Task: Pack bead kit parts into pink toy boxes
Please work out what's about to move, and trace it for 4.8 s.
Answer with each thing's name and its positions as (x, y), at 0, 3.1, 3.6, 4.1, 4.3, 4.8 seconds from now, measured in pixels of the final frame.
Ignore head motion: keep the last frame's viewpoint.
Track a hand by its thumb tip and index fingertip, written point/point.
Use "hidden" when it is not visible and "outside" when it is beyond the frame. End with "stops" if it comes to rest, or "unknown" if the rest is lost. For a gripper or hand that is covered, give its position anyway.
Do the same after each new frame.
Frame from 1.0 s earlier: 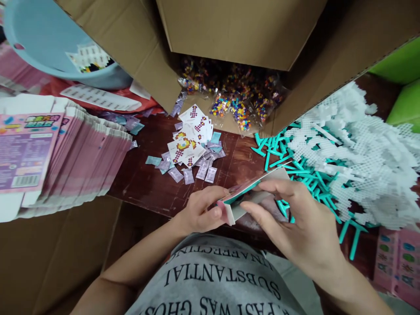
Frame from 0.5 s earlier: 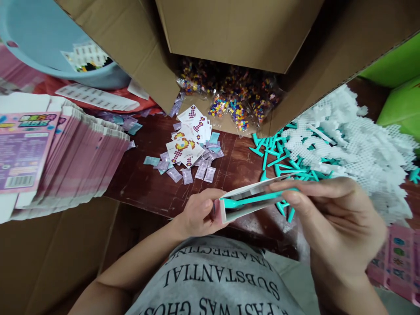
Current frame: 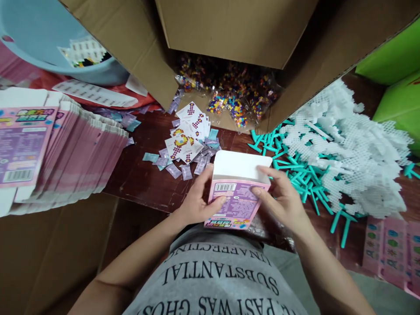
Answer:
pink toy box: (20, 147) (233, 195) (226, 178) (247, 195) (245, 194) (244, 191)

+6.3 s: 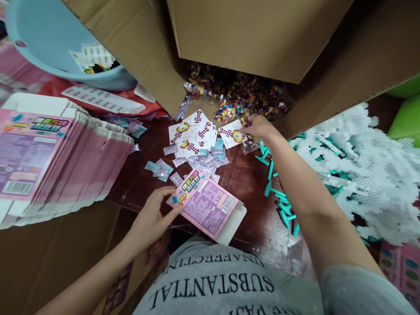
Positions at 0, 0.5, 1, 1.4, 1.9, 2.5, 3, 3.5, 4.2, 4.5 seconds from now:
pink toy box: (206, 205) (219, 212) (229, 203) (229, 203) (216, 199) (224, 206) (219, 208) (222, 206) (220, 224) (193, 204)
white pattern card: (228, 170) (261, 179) (306, 157) (317, 168) (344, 168) (336, 161) (350, 190) (349, 195) (242, 202) (199, 182)
bag of colorful beads: hidden (259, 163) hidden hidden hidden hidden (328, 183) (327, 183) (244, 178) (218, 177)
white plastic pegboard: hidden hidden hidden hidden (357, 190) (350, 188) (372, 212) (402, 230) (259, 212) (212, 162)
left hand: (183, 205)/(179, 192) (203, 217)/(229, 195) (227, 212)/(244, 183) (225, 207)/(227, 180) (214, 194)/(207, 174) (220, 203)/(210, 182) (218, 204)/(208, 183) (221, 209)/(212, 185) (218, 227)/(218, 202) (178, 212)/(172, 198)

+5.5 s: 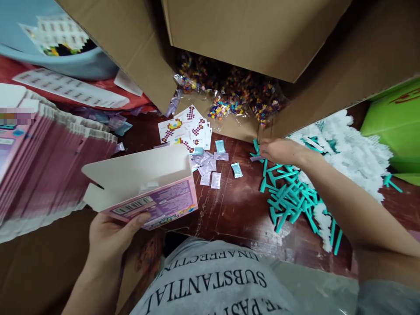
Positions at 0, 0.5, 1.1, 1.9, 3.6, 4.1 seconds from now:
pink toy box: (151, 194) (192, 210) (225, 214) (240, 225) (284, 250) (369, 267)
white plastic pegboard: (150, 186) (184, 202) hidden hidden hidden hidden
teal plastic tool: (257, 149) (256, 151) (344, 257) (227, 216) hidden hidden
small purple sachet: (257, 158) (263, 170) (288, 212) hidden hidden hidden
left hand: (147, 211)/(139, 200) (179, 227)/(168, 212) (210, 231)/(200, 215) (233, 235)/(222, 207) unknown
right hand: (262, 154)/(262, 157) (262, 151)/(258, 152) (285, 203)/(280, 199) (246, 218)/(236, 211) (293, 253)/(299, 219) (384, 262)/(363, 242)

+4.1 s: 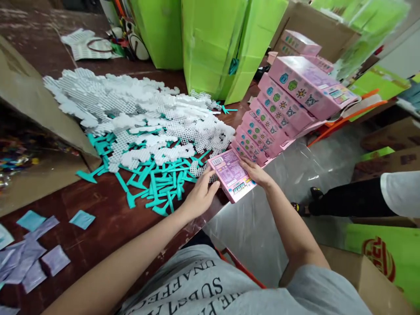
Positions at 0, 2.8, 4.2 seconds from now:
pink toy box: (232, 174) (246, 162) (246, 162)
right hand: (238, 162)/(234, 158) (169, 227)/(163, 199) (123, 252)/(116, 243)

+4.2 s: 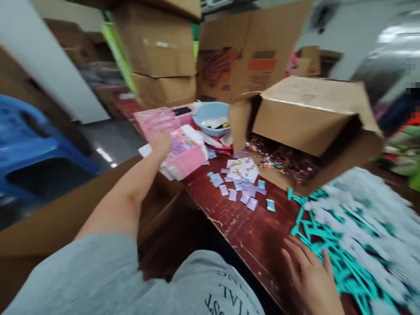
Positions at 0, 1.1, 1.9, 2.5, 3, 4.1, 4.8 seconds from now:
pink toy box: (176, 142) (271, 238) (277, 226) (264, 223) (241, 197) (251, 213) (240, 206)
left hand: (185, 135)/(180, 129) (267, 224)/(271, 205) (277, 213)/(277, 203) (264, 205)/(264, 200) (226, 180)/(224, 183) (241, 212)/(260, 196) (251, 213)/(261, 220)
right hand: (285, 253)/(281, 241) (296, 233)/(291, 224) (295, 224)/(292, 218) (284, 215)/(280, 211) (254, 179)/(250, 167) unknown

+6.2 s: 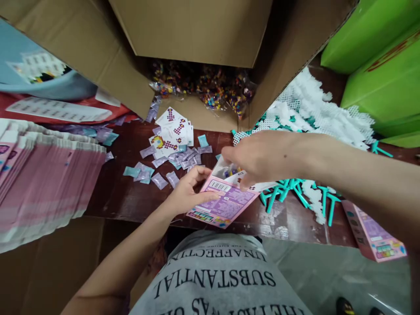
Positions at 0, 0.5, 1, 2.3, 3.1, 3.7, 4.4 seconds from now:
pink toy box: (224, 199) (194, 175) hidden (219, 181) (235, 216) (235, 222) (405, 240)
white pattern card: (235, 179) (191, 171) hidden hidden hidden hidden hidden
white plastic pegboard: (253, 182) (217, 150) hidden (212, 173) hidden hidden hidden
teal plastic tool: hidden (255, 168) (225, 147) (227, 171) hidden hidden hidden
left hand: (220, 196)/(211, 178) (187, 183)/(179, 168) unknown
right hand: (241, 188)/(236, 172) (261, 170)/(259, 167) (228, 154)/(231, 154) (235, 171)/(231, 151) (251, 198)/(250, 197) (253, 202)/(250, 198) outside/(410, 203)

